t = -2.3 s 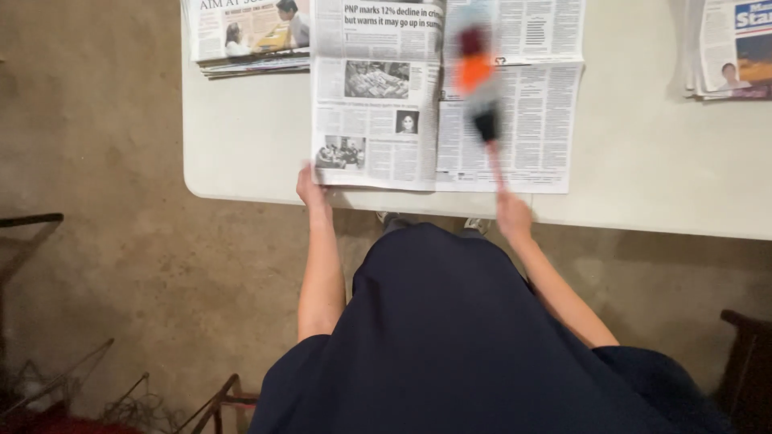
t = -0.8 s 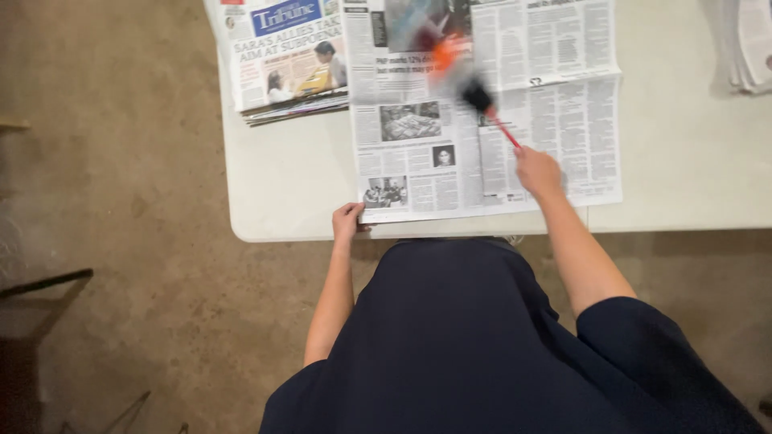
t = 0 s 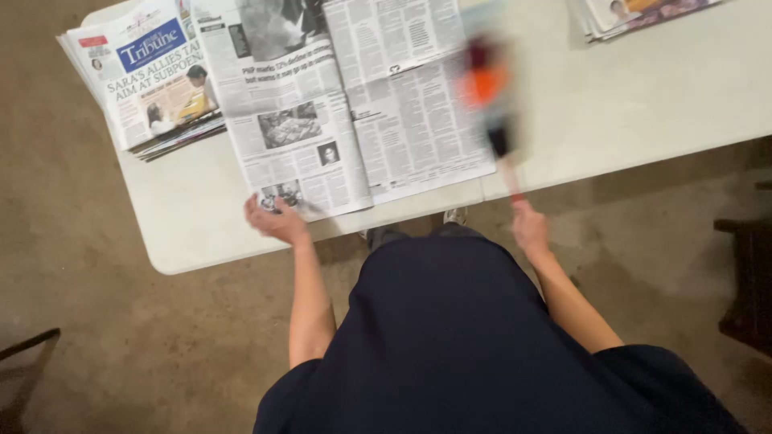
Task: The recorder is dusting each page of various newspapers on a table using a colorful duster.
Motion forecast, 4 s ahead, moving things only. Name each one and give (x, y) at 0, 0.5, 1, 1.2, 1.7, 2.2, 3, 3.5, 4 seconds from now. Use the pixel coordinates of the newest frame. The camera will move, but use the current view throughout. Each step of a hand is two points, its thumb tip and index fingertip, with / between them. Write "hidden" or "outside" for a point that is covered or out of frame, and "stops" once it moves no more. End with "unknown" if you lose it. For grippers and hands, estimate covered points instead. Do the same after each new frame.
multicolored feather duster with red handle: (493, 116) (575, 83) (535, 97) (530, 80) (477, 87) (436, 105) (379, 71) (336, 28) (385, 135)
Manila Standard newspaper with peso headline: (344, 89) (341, 92) (358, 68) (360, 63) (380, 75) (366, 69) (360, 61) (356, 62) (369, 67)
left hand: (280, 199)/(261, 194) (438, 168)/(433, 154) (455, 161)/(455, 160) (445, 145)/(445, 144) (331, 170)/(329, 162) (266, 206)/(273, 201) (279, 200)/(284, 203) stops
right hand: (516, 207)/(515, 207) (575, 168)/(571, 182) (560, 176)/(555, 196) (557, 164)/(551, 185) (521, 162)/(521, 179) (466, 186)/(469, 200) (401, 153)/(406, 163) (375, 111)/(386, 123) (458, 166)/(464, 172)

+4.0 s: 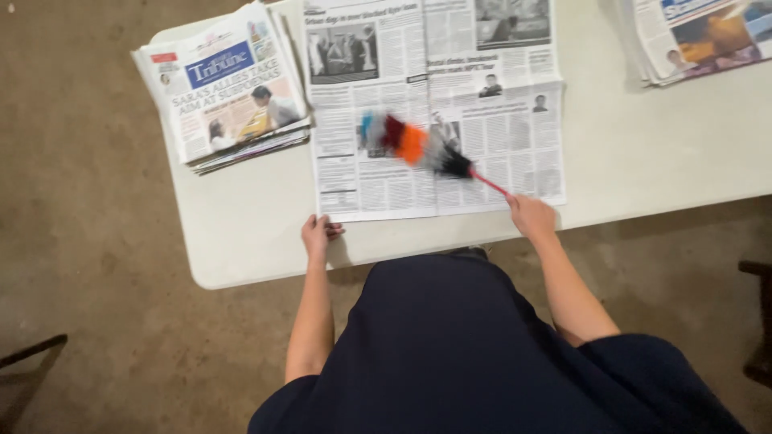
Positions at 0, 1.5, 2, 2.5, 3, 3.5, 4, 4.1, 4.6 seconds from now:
multicolored feather duster with red handle: (438, 156) (615, 133) (602, 103) (543, 125) (452, 126) (404, 81) (428, 52) (509, 47) (481, 137)
Manila Standard newspaper with peso headline: (431, 89) (454, 89) (468, 96) (443, 96) (451, 89) (438, 89) (435, 89) (436, 84) (435, 95)
left hand: (324, 214)/(326, 216) (541, 185)/(541, 183) (424, 173)/(414, 160) (318, 208)/(324, 205) (335, 210)/(334, 209) (330, 210)/(332, 216) (326, 210)/(334, 217) (326, 211)/(334, 218) (322, 209)/(327, 214)
right hand: (509, 194)/(513, 200) (635, 215)/(621, 233) (606, 195)/(599, 197) (544, 205)/(539, 213) (477, 199)/(481, 208) (451, 141)/(456, 152) (458, 117)/(459, 128) (481, 119)/(477, 137) (535, 202)/(538, 209)

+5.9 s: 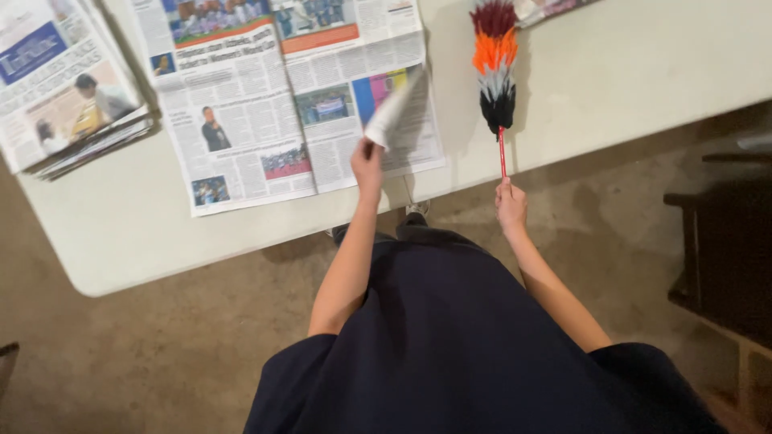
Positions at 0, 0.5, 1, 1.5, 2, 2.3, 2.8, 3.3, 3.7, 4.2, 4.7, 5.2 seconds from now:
multicolored feather duster with red handle: (497, 89) (393, 122) (366, 115) (275, 153) (221, 93) (283, 44) (346, 153) (401, 173) (541, 91) (458, 92) (448, 75) (393, 106)
Manila Standard newspaper with peso headline: (287, 68) (296, 83) (288, 79) (302, 76) (295, 75) (293, 71) (305, 75) (303, 83) (297, 75) (294, 71) (308, 76) (310, 82)
left hand: (379, 147)/(378, 142) (233, 197)/(230, 183) (204, 214)/(211, 217) (217, 211)/(227, 210) (221, 212)/(232, 213) (219, 214)/(228, 216) (214, 217)/(224, 217) (302, 176)/(295, 173) (417, 172)/(416, 162) (421, 161)/(419, 157) (301, 146)/(303, 142) (208, 219)/(221, 205)
right hand: (507, 179)/(498, 199) (446, 180)/(452, 191) (399, 200)/(404, 210) (336, 204)/(349, 211) (294, 123)/(310, 139) (332, 113)/(345, 129) (418, 187)/(427, 193) (477, 210)/(485, 218) (543, 180)/(538, 196) (503, 169)/(502, 187) (487, 163)/(486, 187) (436, 179)/(441, 194)

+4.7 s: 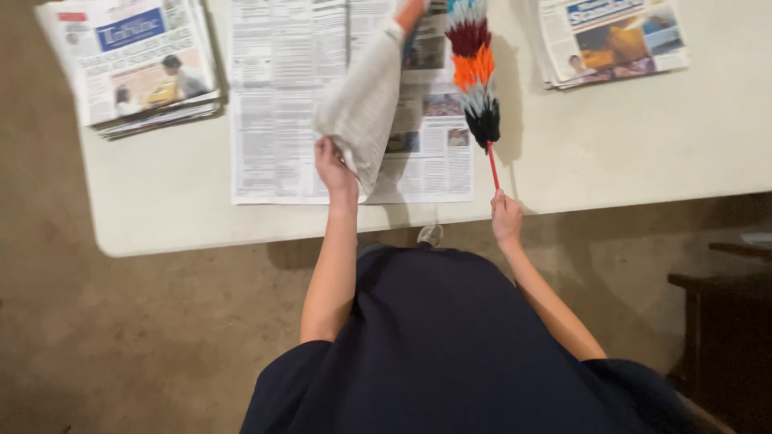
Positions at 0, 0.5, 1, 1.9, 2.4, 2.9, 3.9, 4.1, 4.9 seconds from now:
multicolored feather duster with red handle: (479, 102) (422, 121) (355, 126) (320, 56) (437, 117) (517, 147) (524, 120) (511, 95) (513, 79)
Manila Standard newspaper with peso headline: (350, 77) (349, 83) (361, 82) (348, 83) (361, 84) (364, 83) (370, 70) stops
left hand: (329, 141)/(332, 137) (222, 193)/(237, 182) (245, 188)/(257, 194) (233, 189)/(249, 198) (239, 188)/(251, 195) (297, 179)/(283, 171) (456, 175)/(453, 174) (458, 174)/(456, 172) (451, 168)/(471, 147)
right hand: (501, 190)/(495, 212) (449, 197)/(450, 212) (392, 197)/(396, 202) (373, 127)/(375, 130) (453, 193)/(455, 201) (522, 227)/(519, 236) (511, 204)/(508, 209) (491, 180)/(489, 179) (487, 158)/(488, 171)

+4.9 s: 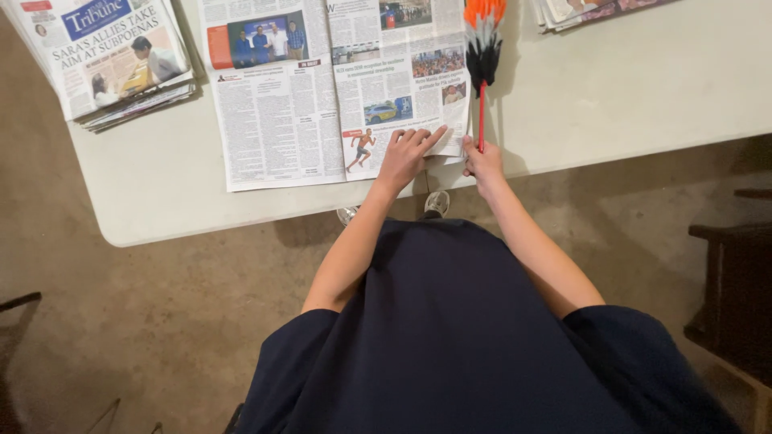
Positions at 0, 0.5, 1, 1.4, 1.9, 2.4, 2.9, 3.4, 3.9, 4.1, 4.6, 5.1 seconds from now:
multicolored feather duster with red handle: (484, 48) (510, 54) (389, 125) (268, 194) (236, 145) (304, 41) (457, 112) (481, 127) (519, 108) (527, 107) (560, 78) (351, 110)
Manila Standard newspaper with peso headline: (334, 58) (329, 68) (328, 70) (334, 68) (338, 69) (339, 68) (349, 74) (346, 71) (350, 68) (355, 61) (352, 88) (298, 82)
left hand: (425, 153)/(442, 129) (296, 126)/(302, 132) (247, 192)/(247, 194) (245, 192)/(253, 197) (247, 193)/(265, 202) (248, 195)/(268, 204) (242, 192)/(264, 202) (290, 187)/(291, 197) (452, 190)/(450, 162) (445, 194)/(451, 172) (360, 140)/(359, 147) (244, 194)/(248, 198)
right hand: (465, 137)/(467, 150) (499, 148)/(489, 169) (446, 189)/(450, 195) (382, 214)/(381, 212) (356, 163)/(360, 164) (378, 113)/(381, 122) (465, 189)/(469, 198) (504, 206)/(505, 213) (541, 184)/(533, 202) (545, 182)/(537, 202) (544, 165)/(530, 182) (424, 175)/(424, 184)

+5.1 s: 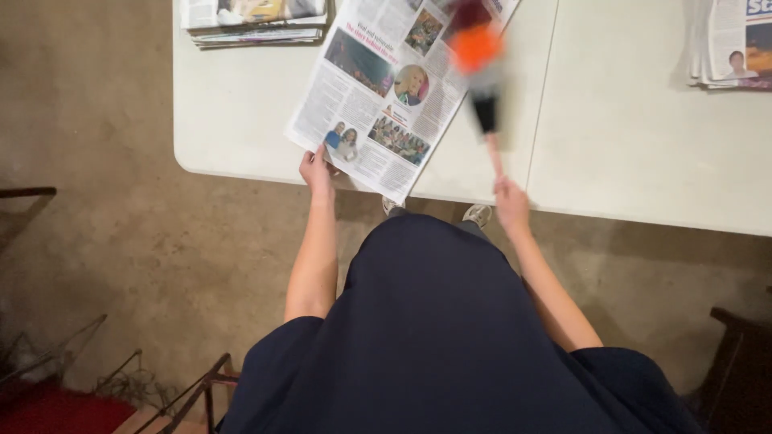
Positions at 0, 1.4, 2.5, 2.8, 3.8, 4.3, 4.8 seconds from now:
multicolored feather duster with red handle: (482, 92) (440, 61) (522, 77) stops
Manila Standard newspaper with peso headline: (404, 51) (403, 57) (416, 74) (452, 56) (382, 82) (578, 53) (740, 26)
left hand: (318, 145)/(320, 150) (306, 136)/(283, 126) (332, 129)/(341, 132) (310, 83)/(335, 81) (367, 123)/(390, 102) (506, 24)/(512, 15) (649, 45)/(647, 31)
right hand: (506, 179)/(500, 188) (495, 142)/(497, 148) (461, 152)/(460, 137) (503, 113)/(503, 117) (419, 138)/(415, 134) (558, 153)/(561, 141) outside

